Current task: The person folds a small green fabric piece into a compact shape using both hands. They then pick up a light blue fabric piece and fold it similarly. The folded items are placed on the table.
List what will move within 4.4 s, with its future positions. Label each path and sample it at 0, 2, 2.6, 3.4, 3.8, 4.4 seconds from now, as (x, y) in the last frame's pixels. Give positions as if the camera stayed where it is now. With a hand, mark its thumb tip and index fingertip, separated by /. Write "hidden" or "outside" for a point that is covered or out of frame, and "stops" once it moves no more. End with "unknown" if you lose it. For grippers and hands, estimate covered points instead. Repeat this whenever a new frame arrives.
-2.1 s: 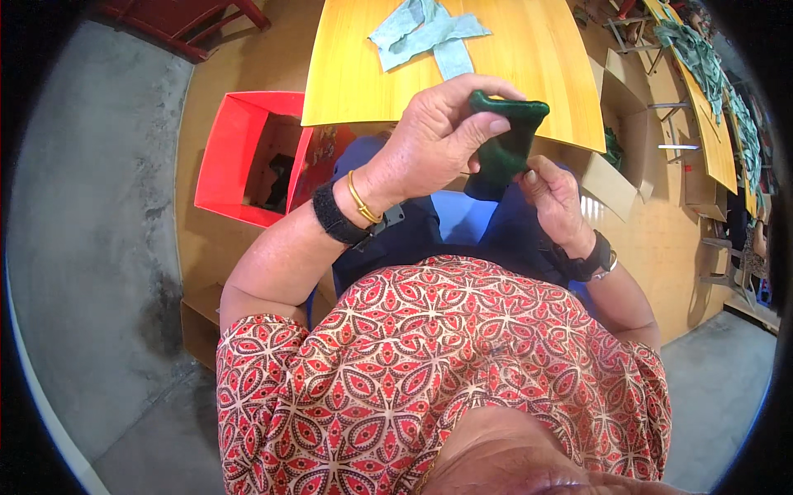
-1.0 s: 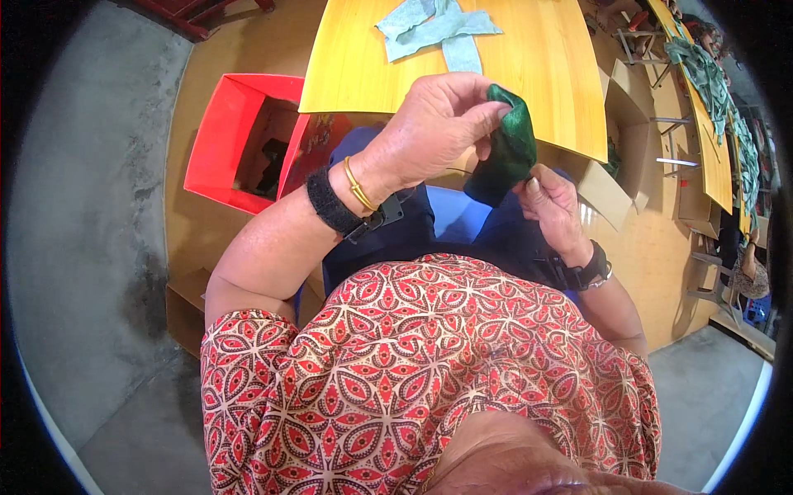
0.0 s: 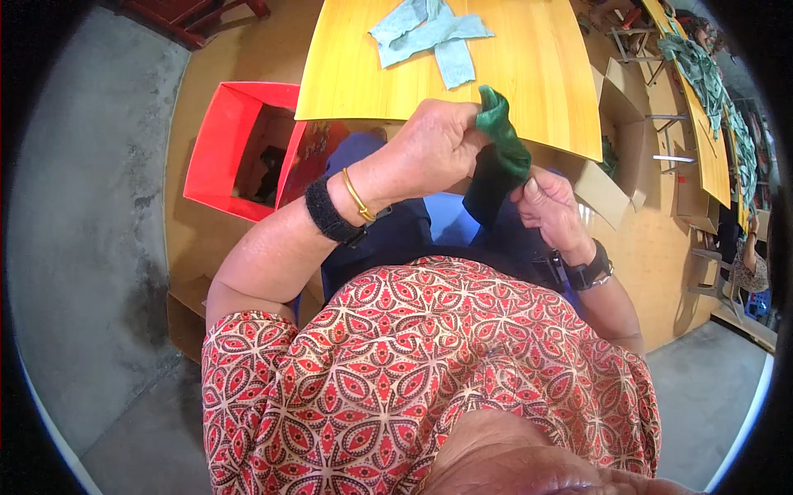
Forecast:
dark green velvet fabric piece: (499, 156) (510, 167) (503, 107) (500, 71) (295, 31) hidden
thin dark stick: hidden hidden (563, 132) (531, 39) (546, 108) (509, 49)
left hand: (490, 139)/(496, 135) (500, 160)/(501, 151) (462, 85)/(467, 104) (495, 83)/(493, 95) (516, 121)/(526, 146) (478, 123)/(485, 143)
right hand: (531, 182)/(514, 198) (532, 181)/(528, 202) (566, 172)/(571, 182) (510, 93)/(504, 86) outside (526, 79)/(524, 65)

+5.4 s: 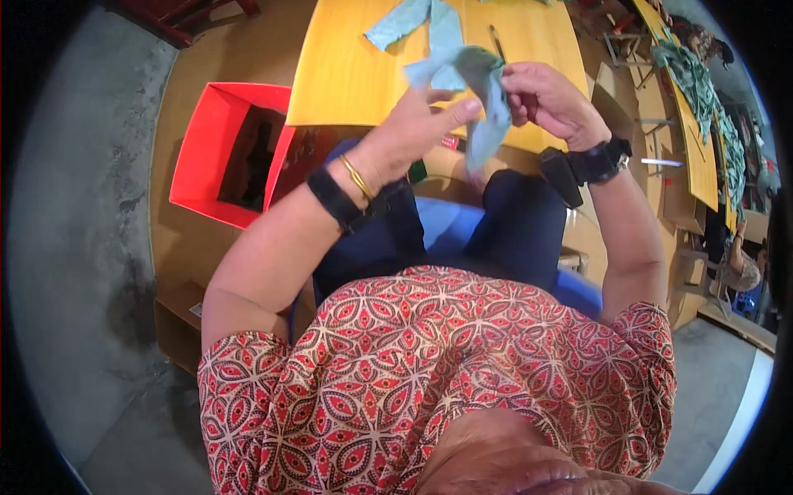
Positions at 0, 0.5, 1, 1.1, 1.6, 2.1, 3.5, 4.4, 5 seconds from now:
light blue fabric piece with green inside: (481, 87) (486, 157) (484, 169) (487, 168) (509, 163) (502, 174) (504, 153) (505, 146) (495, 167)
left hand: (467, 97)/(468, 95) (486, 118)/(494, 117) (488, 126)/(500, 126) (493, 137)/(495, 131) (507, 175)/(496, 177) (488, 166)/(488, 163) (498, 158)/(489, 153) (492, 158)/(496, 154) (502, 182)/(501, 179)
right hand: (504, 80)/(510, 90) (516, 164)/(506, 167) (510, 169)/(504, 176) (510, 168)/(507, 177) (509, 166)/(509, 178) (509, 177)/(513, 177) (515, 156)/(507, 147) (511, 157)/(509, 163) (502, 183)/(511, 176)

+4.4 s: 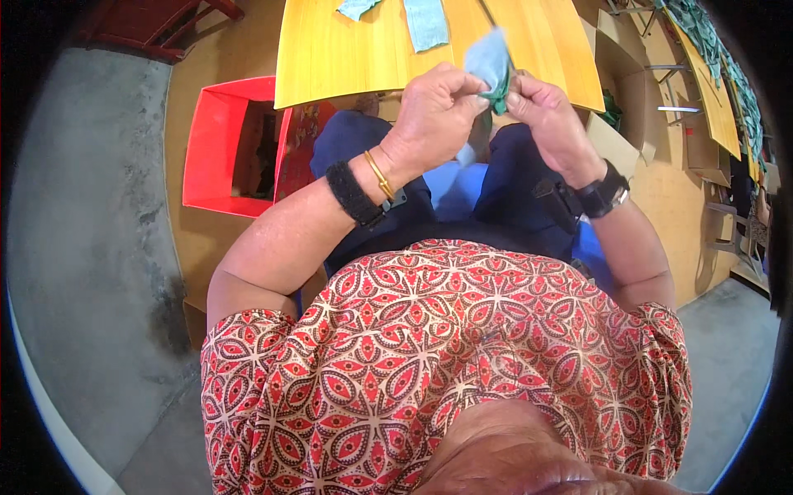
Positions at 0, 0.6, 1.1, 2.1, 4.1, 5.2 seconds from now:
light blue fabric piece with green inside: (492, 87) (482, 108) (488, 83) (475, 127) (484, 103) (453, 87)
left hand: (480, 102)/(484, 97) (492, 123)/(492, 121) (474, 102)/(470, 90) (478, 116)/(469, 112) (482, 109)/(483, 118) (442, 75)/(446, 71)
right hand: (502, 98)/(501, 105) (495, 125)/(503, 117) (496, 125)/(504, 124) (496, 112)/(483, 104) (496, 100)/(491, 91) (531, 75)/(528, 66)

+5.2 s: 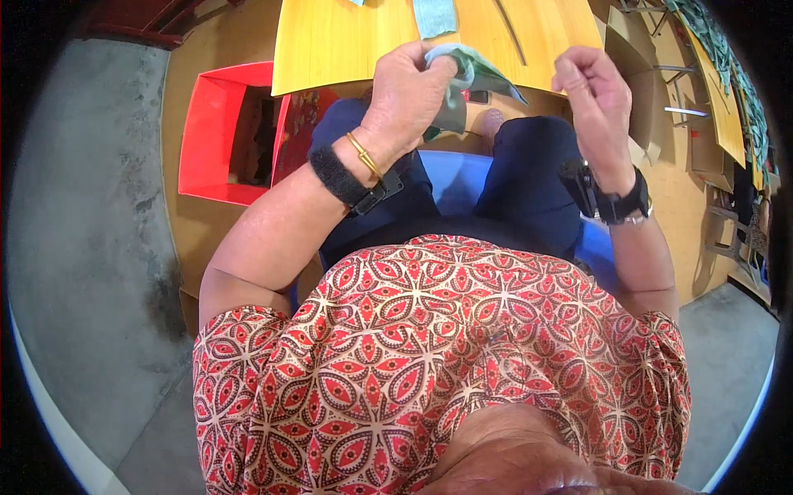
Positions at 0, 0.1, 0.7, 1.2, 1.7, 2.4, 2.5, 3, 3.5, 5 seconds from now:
light blue fabric piece with green inside: (465, 77) (474, 84) (500, 94) (495, 97) (492, 98) (502, 116) (509, 119) (501, 102) (489, 133) (494, 135)
left hand: (454, 64)/(457, 60) (464, 69)/(464, 64) (507, 107)/(506, 107) (492, 99)/(488, 103) (477, 88)/(474, 86) (495, 100)/(504, 107) (503, 107)/(513, 114) (485, 91)/(487, 92) (496, 112)/(494, 114) (481, 73)/(483, 66)
right hand: (548, 70)/(546, 60) (510, 99)/(514, 92) (516, 96)/(516, 96) (503, 93)/(491, 89) (504, 104)/(490, 100) (511, 102)/(503, 93) (508, 106)/(501, 97) (519, 85)/(509, 83) (536, 131)/(513, 112) (502, 144)/(486, 138)

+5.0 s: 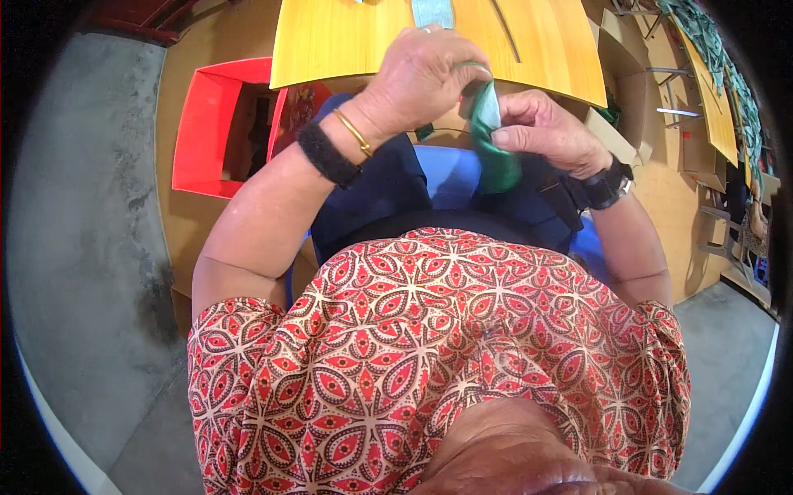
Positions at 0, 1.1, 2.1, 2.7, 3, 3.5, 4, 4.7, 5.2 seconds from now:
light blue fabric piece with green inside: (489, 126) (492, 82) (496, 76) (490, 81) (487, 71) (491, 79) (488, 76) (492, 82) (497, 98)
left hand: (476, 67)/(479, 60) (504, 94)/(506, 87) (495, 78)/(501, 78) (480, 73)/(483, 68) (478, 71)/(474, 68) (471, 73)/(472, 57) (479, 85)/(470, 81) (495, 110)/(486, 109) (480, 92)/(482, 80)
right hand: (497, 134)/(481, 129) (509, 105)/(490, 72) (504, 101)/(503, 91) (511, 107)/(511, 94) (505, 114)/(511, 99) (483, 141)/(487, 133) (496, 107)/(505, 93) (516, 97)/(508, 80) (506, 101)/(489, 116)

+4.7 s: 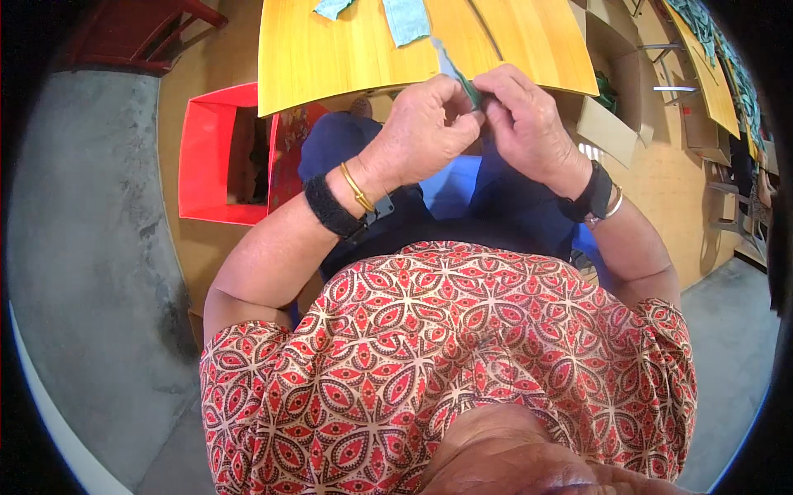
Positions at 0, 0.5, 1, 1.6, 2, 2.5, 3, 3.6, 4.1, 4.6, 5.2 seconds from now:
light blue fabric piece with green inside: (466, 89) (473, 106) (486, 117) (473, 116) (472, 86) (478, 101) (468, 112) (485, 106) (473, 104) (470, 104) (479, 94)
left hand: (473, 118)/(464, 118) (456, 101)/(456, 89) (476, 104)/(483, 107) (468, 121)/(467, 121) (463, 95)/(456, 82) (465, 99)/(457, 93) (455, 93)/(453, 88) (482, 115)/(487, 118) (467, 102)/(467, 112) (463, 93)/(459, 91) (475, 110)/(473, 102)
right hand: (493, 102)/(481, 86) (481, 109)/(467, 126) (488, 89)/(489, 90) (487, 112)/(486, 102) (489, 95)/(491, 90) (485, 94)/(485, 86) (479, 105)/(468, 83) (499, 95)/(489, 76) (483, 103)/(474, 95) (485, 105)/(472, 100) (491, 92)/(480, 88)

